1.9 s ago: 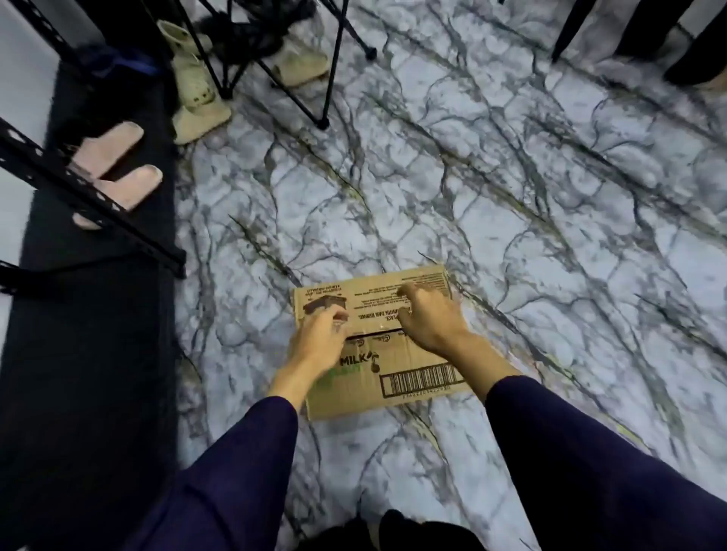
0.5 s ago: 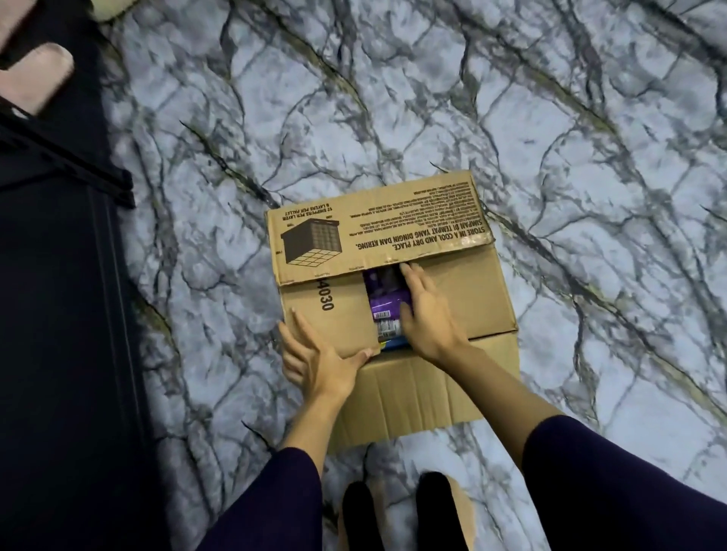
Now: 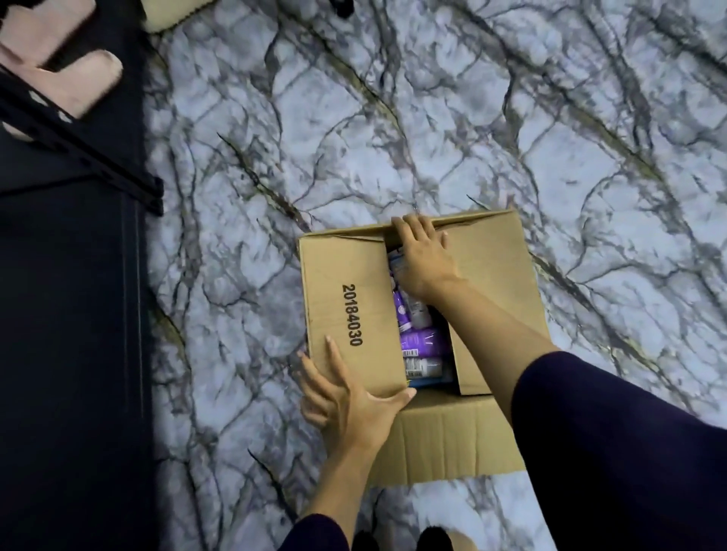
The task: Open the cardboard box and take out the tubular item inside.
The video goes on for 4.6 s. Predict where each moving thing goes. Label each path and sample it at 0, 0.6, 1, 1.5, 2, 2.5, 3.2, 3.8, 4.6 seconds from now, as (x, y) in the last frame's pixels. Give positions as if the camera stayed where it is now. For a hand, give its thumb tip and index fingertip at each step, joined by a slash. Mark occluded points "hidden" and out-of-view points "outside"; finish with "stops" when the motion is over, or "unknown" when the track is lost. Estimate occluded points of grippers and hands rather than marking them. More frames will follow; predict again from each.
cardboard box: (420, 335) (412, 320) (421, 314) (431, 323) (418, 325) (459, 328) hidden hidden hidden
purple tube with white cap: (420, 342) (420, 342) (420, 342) (420, 342) (427, 341) (454, 336) hidden hidden hidden
white tube with blue stripe: hidden (371, 305) (371, 305) (371, 305) (373, 305) (386, 285) hidden hidden hidden
white tube with blue stripe: hidden (409, 285) (409, 285) (409, 285) (412, 286) (442, 260) hidden hidden hidden
white tube with blue stripe: (423, 367) (423, 367) (423, 367) (423, 367) (407, 371) (427, 383) hidden hidden hidden
white tube with blue stripe: hidden hidden hidden (465, 256) (470, 260) (551, 229) hidden hidden hidden
left hand: (415, 387)/(319, 336) (281, 389)/(257, 349) (326, 401)/(299, 368) (335, 404)/(298, 371) (320, 332)/(295, 309) (302, 300)/(289, 256) unknown
right hand: (403, 264)/(398, 213) (434, 375)/(421, 336) (398, 385)/(424, 348) (541, 334)/(564, 290) (523, 308)/(537, 282) (630, 300)/(633, 255) unknown

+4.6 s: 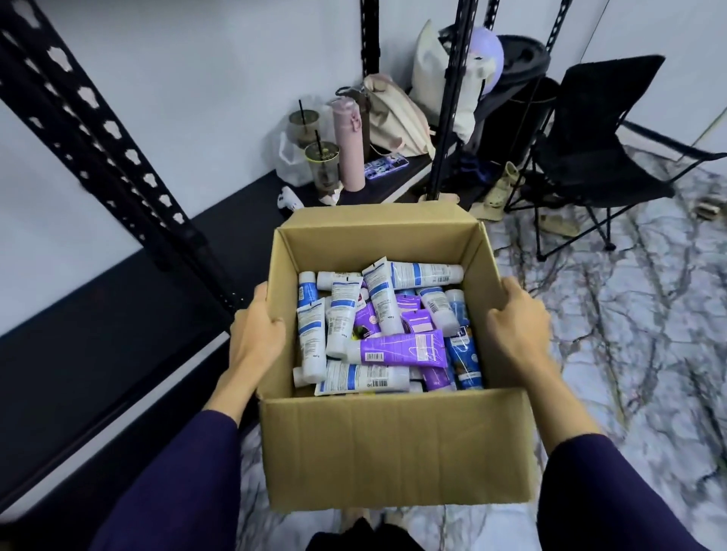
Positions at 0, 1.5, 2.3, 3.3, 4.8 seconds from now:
cardboard box: (389, 347) (347, 447) (363, 444) (350, 455) (338, 450)
white tube with blue stripe: (311, 340) (327, 404) (345, 420) (329, 430) (319, 421)
purple tube with white cap: (398, 350) (354, 460) (360, 461) (356, 463) (341, 459)
white tube with blue stripe: (342, 315) (347, 409) (360, 424) (343, 432) (328, 427)
white tube with blue stripe: (384, 296) (365, 423) (374, 434) (352, 442) (326, 432)
white tube with blue stripe: (363, 378) (324, 448) (343, 452) (332, 461) (312, 458)
white tube with blue stripe: (425, 274) (396, 437) (397, 443) (382, 443) (365, 434)
left hand: (276, 316)/(271, 282) (322, 381)/(334, 362) (338, 406)/(345, 390) (313, 426)/(317, 408) (315, 433)/(315, 416)
right hand: (501, 315)/(495, 285) (403, 508)/(424, 496) (395, 490)/(411, 485) (390, 485)/(404, 476) (340, 450)/(362, 463)

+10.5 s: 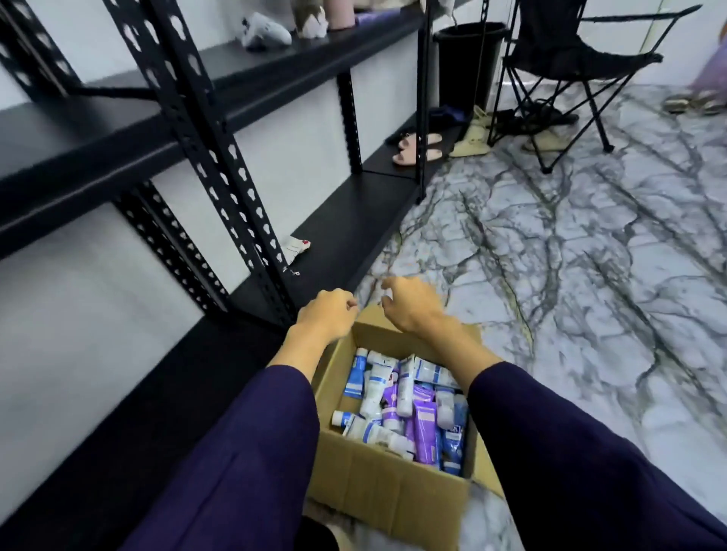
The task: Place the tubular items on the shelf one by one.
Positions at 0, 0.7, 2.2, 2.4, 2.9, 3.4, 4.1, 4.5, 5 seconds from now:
white tube with blue stripe: (375, 389) (375, 389) (360, 395) (356, 396) (309, 317) outside hidden hidden hidden
white tube with blue stripe: (406, 385) (406, 385) (385, 396) (383, 393) (350, 327) outside hidden hidden hidden
left hand: (357, 306)/(358, 307) (357, 424)/(355, 427) (357, 423)/(356, 392) (355, 420)/(352, 388) (318, 344)/(303, 305) outside unknown
right hand: (389, 294)/(387, 288) (387, 437)/(392, 439) (377, 413)/(387, 386) (378, 412)/(386, 381) (340, 350)/(354, 308) outside unknown

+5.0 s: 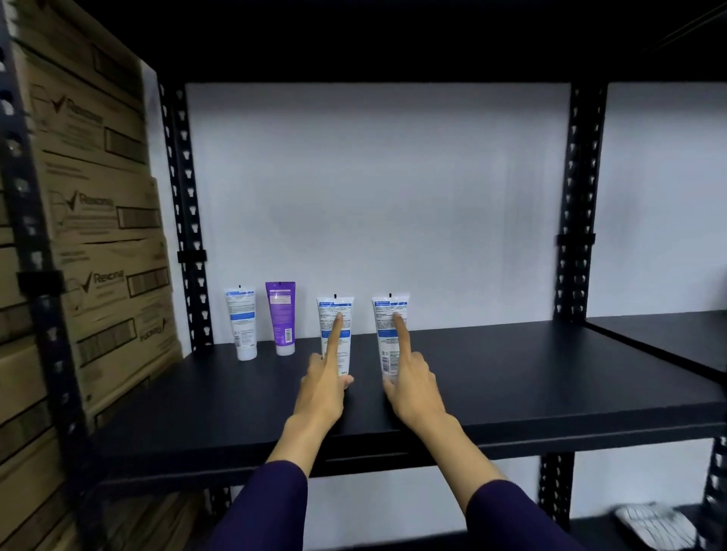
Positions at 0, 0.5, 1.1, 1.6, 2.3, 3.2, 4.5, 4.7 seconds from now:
white tube with blue stripe: (335, 335) (319, 314) (324, 312) stops
white tube with blue stripe: (392, 335) (366, 312) stops
left hand: (350, 372)/(337, 313) (330, 344)/(319, 296) (342, 346)/(325, 301) (411, 356)/(413, 356) outside outside outside outside
right hand: (388, 371)/(401, 310) (365, 343)/(373, 293) (372, 347)/(371, 305) (459, 367)/(453, 354) outside outside outside outside

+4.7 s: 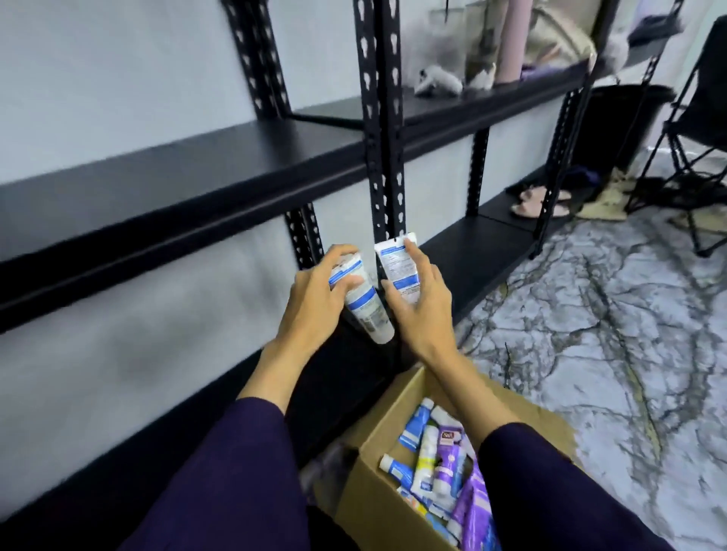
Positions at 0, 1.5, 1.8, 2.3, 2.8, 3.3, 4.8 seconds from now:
white tube with blue stripe: (362, 298) outside outside outside outside outside hidden
white tube with blue stripe: (402, 276) outside outside outside outside outside hidden
left hand: (358, 275)/(362, 255) outside outside outside outside (82, 104)/(104, 115) (429, 454)/(431, 450)
right hand: (388, 280)/(408, 238) (7, 182)/outside (26, 174)/outside (50, 158)/(9, 69) (45, 149)/(43, 107) (189, 139)/(202, 146) (465, 455)/(473, 455)

